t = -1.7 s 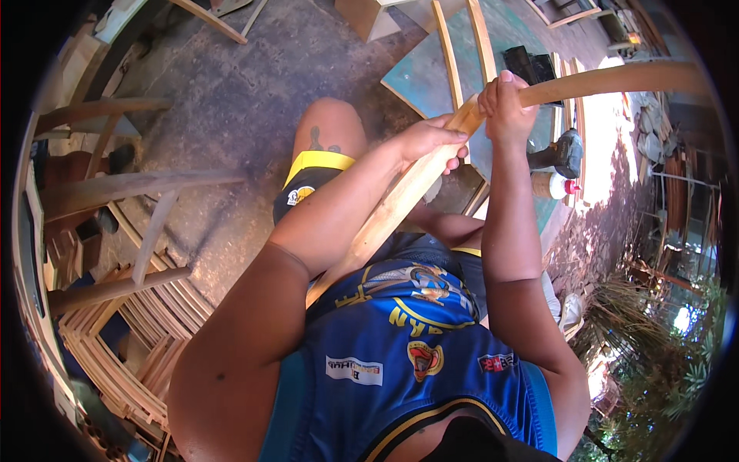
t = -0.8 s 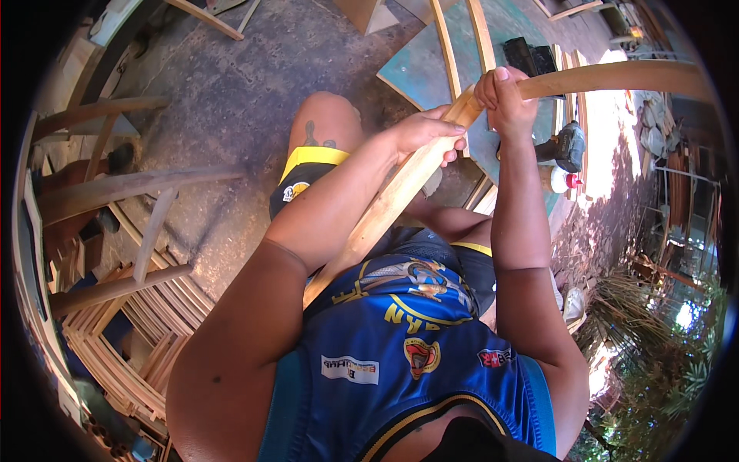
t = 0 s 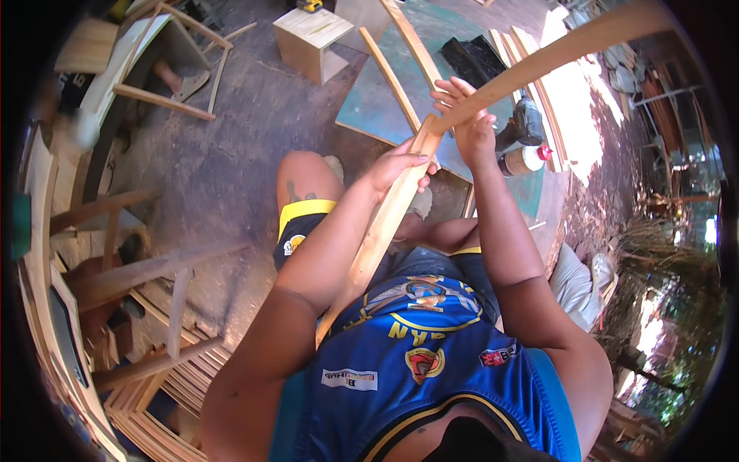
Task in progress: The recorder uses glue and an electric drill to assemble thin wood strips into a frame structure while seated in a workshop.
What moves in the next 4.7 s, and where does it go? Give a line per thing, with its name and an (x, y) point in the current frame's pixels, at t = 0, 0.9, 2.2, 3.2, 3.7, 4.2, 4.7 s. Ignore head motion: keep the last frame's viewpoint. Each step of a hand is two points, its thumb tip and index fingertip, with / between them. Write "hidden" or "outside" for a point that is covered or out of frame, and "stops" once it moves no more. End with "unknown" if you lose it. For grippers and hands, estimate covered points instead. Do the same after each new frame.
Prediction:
L-shaped joined wood strips: (410, 173) (415, 199) (326, 91) (388, 80) (396, 77) (398, 84) (411, 83)
thin wood strip: (390, 79) (390, 79) (408, 87) (471, 109) (490, 107) (475, 121) (465, 111)
left hand: (426, 158)/(433, 143) (435, 173)/(436, 177) (330, 153)/(329, 157) (410, 106)/(395, 114) (412, 104)/(396, 115) (407, 105)/(393, 118) (418, 114)/(412, 126)
right hand: (496, 118)/(454, 80) (471, 137)/(454, 136) (417, 145)/(415, 150) (477, 201)/(480, 200) (491, 220)/(492, 216) (480, 219)/(478, 217) (466, 209)/(464, 206)

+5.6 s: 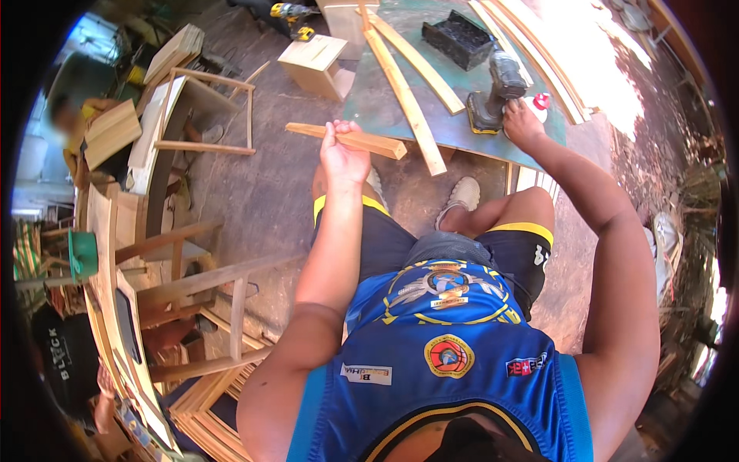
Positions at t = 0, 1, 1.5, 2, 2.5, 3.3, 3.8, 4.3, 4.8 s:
thin wood strip: (350, 140) (351, 135) (290, 124) (352, 141) (401, 144) (409, 144) stops
glue bottle with red cap: (533, 112) (548, 104) (563, 96) (595, 54) (523, 41) (515, 40) (505, 40) stops
left hand: (326, 124)/(334, 126) (346, 126)/(355, 127) (374, 148)/(366, 140) (395, 156)/(391, 158) (416, 165)/(411, 174) stops

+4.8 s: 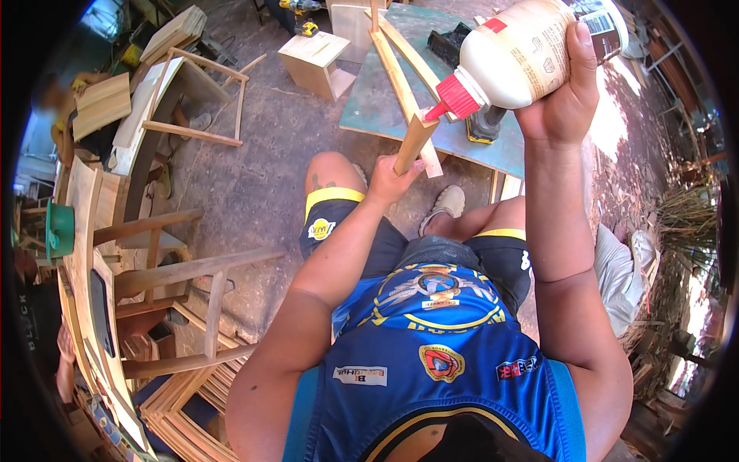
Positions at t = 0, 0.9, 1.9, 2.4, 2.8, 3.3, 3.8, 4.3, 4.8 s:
glue bottle with red cap: (529, 54) (583, 99) (551, 145) stops
right hand: (583, 32)/(547, 4) (615, 98)/(591, 72) (521, 170)/(519, 151) (463, 182)/(466, 106) (452, 194)/(446, 112) (466, 207)/(452, 115) (455, 191)/(444, 107) (462, 205)/(450, 115) (480, 211)/(458, 112)

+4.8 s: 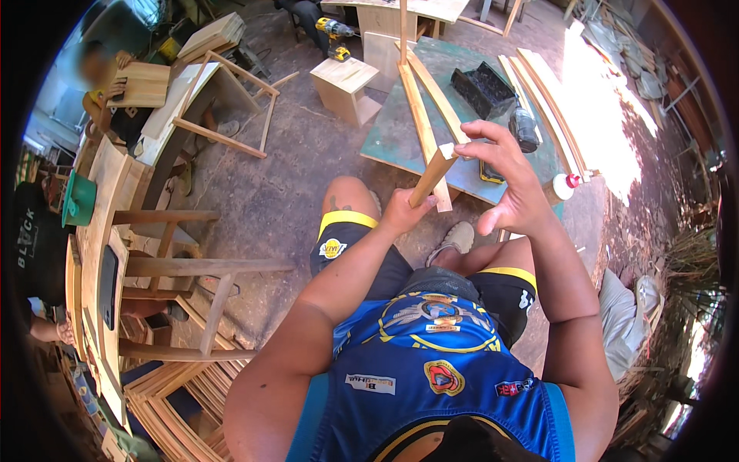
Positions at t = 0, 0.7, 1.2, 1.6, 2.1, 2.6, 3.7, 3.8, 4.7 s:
thin wood strip: (433, 176) (432, 177) (431, 175) (418, 162) (413, 160) (400, 156) (415, 155) stops
left hand: (435, 199)/(428, 205) (435, 201)/(430, 200) (435, 200)/(428, 204) (428, 190)/(420, 202) (424, 189)/(417, 201) (422, 185)/(416, 195) (429, 184)/(423, 195) (430, 183)/(422, 197) (428, 181)/(425, 189)
right hand: (475, 244)/(464, 153) (465, 234)/(455, 148) (477, 214)/(471, 137) (516, 207)/(487, 212) (534, 216)/(510, 210) (490, 208)/(486, 205) (481, 211)/(477, 211) stops

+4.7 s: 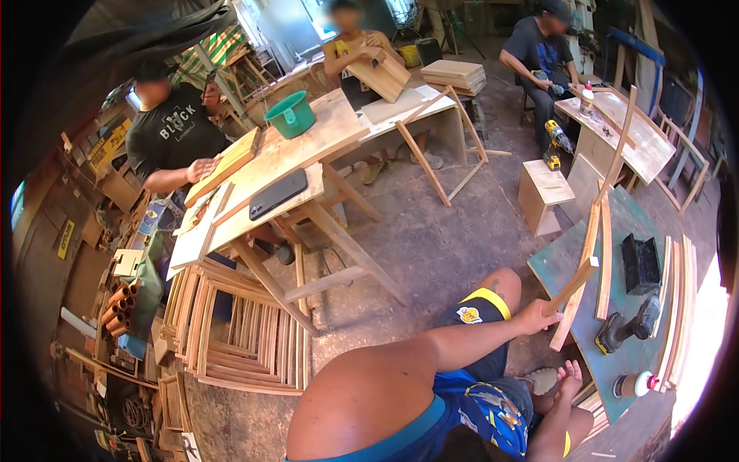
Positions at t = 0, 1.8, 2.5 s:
thin wood strip: (570, 288) (566, 181) (538, 290)
left hand: (561, 316)/(555, 320) (577, 233)/(569, 236) (537, 293)/(534, 301)
right hand: (572, 364)/(574, 360) (555, 357)/(552, 361) (558, 343)/(553, 344)

